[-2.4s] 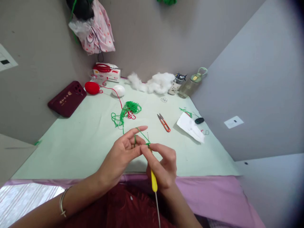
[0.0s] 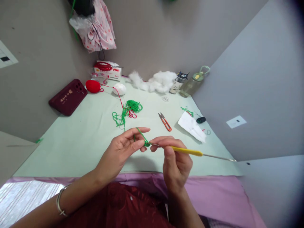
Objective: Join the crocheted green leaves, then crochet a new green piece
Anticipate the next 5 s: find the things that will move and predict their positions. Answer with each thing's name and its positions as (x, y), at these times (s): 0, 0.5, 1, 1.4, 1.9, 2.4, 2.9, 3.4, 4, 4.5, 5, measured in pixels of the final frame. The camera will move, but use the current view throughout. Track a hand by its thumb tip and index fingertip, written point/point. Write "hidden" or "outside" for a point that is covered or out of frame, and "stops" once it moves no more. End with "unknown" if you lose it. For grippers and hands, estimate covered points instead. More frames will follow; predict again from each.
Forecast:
yellow-handled crochet hook: (188, 151) (162, 175) (157, 170) (174, 144) (184, 143) (153, 176) (167, 160) (176, 144) (175, 166) (173, 150) (172, 145)
left hand: (144, 139)/(148, 130) (147, 140)/(149, 128) (149, 139)/(148, 125) (150, 141)/(149, 127) (146, 140)/(148, 128) stops
right hand: (167, 146)/(158, 147) (152, 151)/(145, 146) (151, 148)/(145, 143) (158, 138)/(152, 138) (167, 142)/(159, 142) (149, 152)/(141, 147) (150, 146)/(144, 141) (158, 139)/(152, 138) (153, 152)/(145, 147) (153, 143)/(147, 140) (156, 139)/(149, 139)

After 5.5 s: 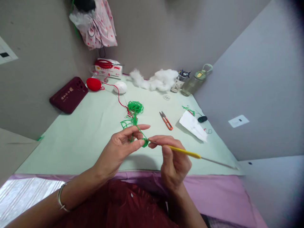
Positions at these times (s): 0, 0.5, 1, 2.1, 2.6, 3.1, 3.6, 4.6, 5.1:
yellow-handled crochet hook: (186, 152) (185, 149) (175, 170) (178, 145) (177, 136) (187, 144) (180, 163) (158, 117) (148, 106)
small green crocheted piece: (145, 143) (148, 144) (146, 143) (146, 138) (148, 139) (146, 140) (145, 140) (125, 119) (125, 111)
left hand: (145, 139)/(148, 127) (149, 141)/(150, 127) (147, 142)/(148, 134) (149, 140)/(149, 126) (147, 136)/(150, 130) (145, 137)/(148, 128) (146, 141)/(147, 129) (125, 114)/(131, 108) (124, 108)/(127, 103)
right hand: (164, 145)/(156, 143) (166, 142)/(158, 141) (153, 151)/(146, 147) (159, 138)/(153, 138) (165, 134)/(159, 135) (167, 140)/(158, 140) (156, 152)/(148, 147) (145, 117)/(136, 114) (137, 108)/(131, 107)

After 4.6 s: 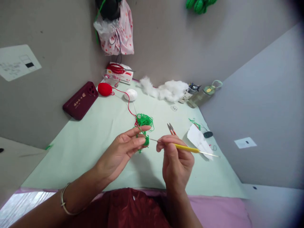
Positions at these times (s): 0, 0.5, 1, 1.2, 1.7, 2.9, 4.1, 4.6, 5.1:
yellow-handled crochet hook: (185, 148) (170, 131) (177, 133) (182, 137) (178, 161) (221, 200) (201, 173) (199, 209) (197, 197)
small green crocheted piece: (146, 141) (144, 131) (145, 135) (146, 136) (145, 137) (174, 172) (168, 168) (163, 164) (162, 163)
left hand: (148, 138)/(150, 129) (144, 129)/(146, 121) (143, 132)/(147, 124) (145, 135)/(147, 125) (145, 137)/(147, 124) (177, 173)/(175, 160) (169, 168)/(169, 151) (165, 165)/(165, 146) (165, 165)/(162, 148)
right hand: (167, 142)/(161, 141) (157, 130)/(152, 128) (167, 132)/(158, 132) (167, 136)/(159, 134) (157, 148)/(149, 143) (192, 181)/(185, 180) (183, 164)/(176, 164) (174, 181)/(170, 178) (173, 175)/(169, 174)

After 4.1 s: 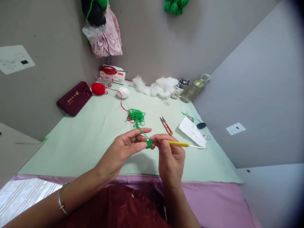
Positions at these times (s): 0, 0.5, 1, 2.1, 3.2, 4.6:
yellow-handled crochet hook: (177, 144) (173, 172) (173, 163) (182, 159) (180, 160) (183, 149)
right hand: (162, 140)/(155, 139) (154, 155)/(148, 149) (154, 150)/(147, 147) (163, 149)/(154, 148) (160, 150)/(153, 146) (166, 144)/(158, 144)

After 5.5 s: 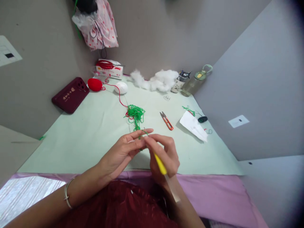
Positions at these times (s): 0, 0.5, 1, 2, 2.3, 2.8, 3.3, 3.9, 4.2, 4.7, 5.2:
yellow-handled crochet hook: (161, 165) (177, 138) (185, 146) (164, 162) (179, 144) (179, 137) (185, 149) (169, 170) (182, 152) (173, 155) (175, 141)
tangle of green yarn: (136, 114) (136, 114) (136, 114) (136, 114) (136, 114) (136, 114) (136, 114) (136, 114) (136, 114) (138, 124) (137, 124)
left hand: (148, 138)/(152, 129) (146, 138)/(148, 128) (145, 140)/(147, 129) (148, 138)/(148, 125) (146, 137)/(148, 128) (147, 140)/(148, 129) (147, 143)/(147, 130) (148, 143)/(147, 126) (144, 135)/(146, 126) (147, 136)/(150, 129) (147, 138)/(148, 128)
right hand: (151, 145)/(147, 139) (163, 136)/(155, 136) (166, 141)/(156, 141) (151, 145)/(144, 140) (161, 138)/(155, 138) (168, 135)/(160, 138) (166, 144)/(157, 144) (150, 151)/(143, 146) (162, 144)/(155, 141) (156, 144)/(150, 139) (159, 137)/(154, 136)

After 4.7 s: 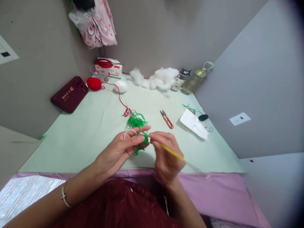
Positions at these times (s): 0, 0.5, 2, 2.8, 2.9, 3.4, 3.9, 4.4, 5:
yellow-handled crochet hook: (172, 153) (174, 139) (176, 144) (177, 130) (181, 129) (205, 136) hidden hidden (206, 148)
small green crocheted piece: (145, 139) (146, 138) (144, 138) (166, 139) (171, 138) (211, 141) (290, 157) outside (172, 155)
tangle of green yarn: (136, 122) (136, 122) (136, 123) (131, 135) (130, 135) (132, 127) (129, 111) (123, 102) (124, 100)
left hand: (146, 134)/(149, 128) (146, 136)/(147, 126) (148, 137)/(147, 126) (132, 124)/(144, 131) (127, 119)/(139, 128) (122, 99)/(121, 86) (128, 108)/(129, 108) (125, 104)/(127, 95) (150, 99)/(171, 123)
right hand: (155, 142)/(150, 137) (159, 135)/(153, 134) (156, 139)/(149, 136) (175, 129)/(169, 130) (177, 128)/(171, 130) (212, 133)/(212, 133) (245, 141)/(249, 144) (266, 139)/(258, 139) (189, 145)/(181, 147)

